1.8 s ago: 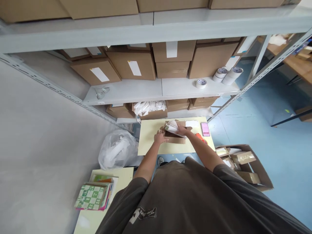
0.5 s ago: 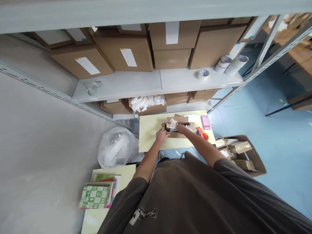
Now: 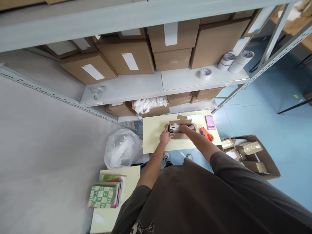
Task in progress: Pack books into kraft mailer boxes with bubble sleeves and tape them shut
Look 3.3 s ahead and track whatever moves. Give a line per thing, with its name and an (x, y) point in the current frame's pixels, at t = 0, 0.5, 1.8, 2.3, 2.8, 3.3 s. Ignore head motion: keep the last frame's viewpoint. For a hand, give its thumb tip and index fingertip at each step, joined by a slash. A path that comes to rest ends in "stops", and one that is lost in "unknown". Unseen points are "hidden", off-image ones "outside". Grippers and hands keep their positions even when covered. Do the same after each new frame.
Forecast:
left hand: (173, 136)/(171, 134) (170, 139)/(169, 136) (169, 142)/(169, 132) (170, 133)/(169, 132) stops

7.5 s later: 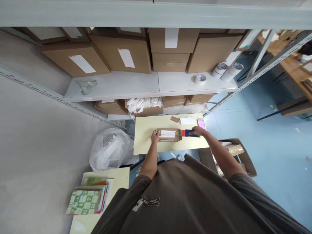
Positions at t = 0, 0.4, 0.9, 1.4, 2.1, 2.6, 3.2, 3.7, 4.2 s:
kraft mailer box: (169, 135) (172, 135) (162, 132) (158, 133) (167, 131) (171, 134) (176, 137) (172, 135) (160, 133)
orange and blue tape dispenser: (189, 133) (198, 135) (176, 129) (160, 128) (190, 134) (156, 134) (181, 137) (196, 137) (165, 128)
left hand: (159, 131)/(158, 130) (161, 130)/(160, 130) (151, 129)/(150, 130) (152, 124)/(154, 127) (161, 123)/(162, 127) unknown
right hand: (187, 135)/(192, 134) (196, 137)/(200, 136) (174, 129)/(179, 130) (157, 128)/(165, 127) (188, 133)/(194, 136) (155, 133)/(161, 133) (182, 137)/(188, 136) (194, 135)/(200, 136) (162, 128)/(170, 127)

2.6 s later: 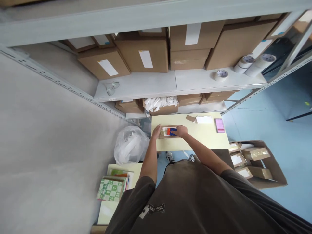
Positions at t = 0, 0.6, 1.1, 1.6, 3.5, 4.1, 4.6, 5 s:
kraft mailer box: (186, 132) (191, 136) (187, 133) (176, 131) (180, 123) (179, 126) stops
orange and blue tape dispenser: (173, 132) (198, 136) (214, 136) (182, 126) (207, 135) stops
right hand: (172, 131)/(177, 131) (199, 136)/(205, 135) (212, 135)/(219, 136) (180, 126)/(187, 125) (183, 136)/(184, 130) (197, 132)/(200, 123) (204, 127)/(202, 121) (208, 120)/(208, 117)

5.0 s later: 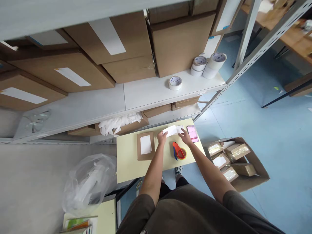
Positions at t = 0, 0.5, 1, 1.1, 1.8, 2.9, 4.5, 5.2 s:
white shipping label: (171, 131) (158, 138) (129, 155) (125, 155) (122, 153) (143, 159) outside (83, 170)
white label backing paper: hidden hidden hidden hidden hidden hidden (73, 190) (115, 135)
left hand: (168, 131)/(167, 133) (153, 139)/(153, 138) (133, 158)/(133, 154) (129, 160)/(130, 154) (126, 162)/(129, 154) (139, 165)/(141, 159) outside (78, 177)/(90, 173)
right hand: (178, 134)/(179, 129) (163, 140)/(166, 140) (137, 164)/(142, 160) (134, 166)/(139, 163) (134, 166)/(137, 165) (140, 167)/(144, 165) (71, 195)/(77, 189) (108, 139)/(114, 136)

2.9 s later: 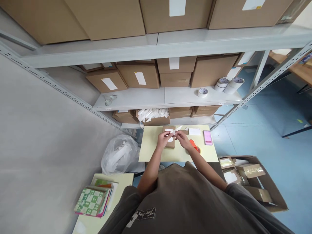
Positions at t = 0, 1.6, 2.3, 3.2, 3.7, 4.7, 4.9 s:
white shipping label: (175, 131) (100, 169) (135, 130) (168, 135) (168, 137) (168, 135) (168, 135)
white label backing paper: hidden (115, 148) (153, 117) hidden hidden hidden hidden
left hand: (174, 133)/(173, 133) (100, 166)/(105, 166) (133, 132)/(137, 134) (173, 145)/(169, 141) (166, 139)/(166, 142) (170, 140)/(170, 133) (170, 140)/(169, 132)
right hand: (175, 134)/(175, 136) (113, 152)/(117, 149) (148, 119)/(151, 119) (169, 137)/(171, 139) (171, 140)/(173, 140) (172, 141)/(173, 135) unknown

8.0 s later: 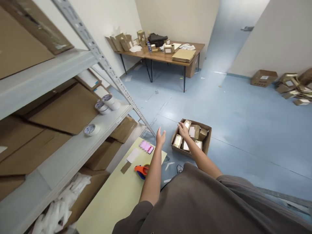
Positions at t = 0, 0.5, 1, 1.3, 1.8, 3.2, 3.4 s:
orange and blue tape dispenser: (142, 172) (142, 172) (142, 172) (146, 171) (146, 173) (71, 213) (73, 207)
left hand: (164, 131)/(161, 126) (119, 168)/(114, 162) (111, 200)/(107, 192) (132, 200)/(129, 193) (137, 207)/(135, 199) outside/(52, 231) outside/(47, 230)
right hand: (178, 125)/(177, 122) (137, 154)/(135, 149) (129, 176)/(127, 170) (144, 176)/(146, 174) (148, 178)/(146, 171) (76, 223)/(82, 205) (81, 210)/(85, 195)

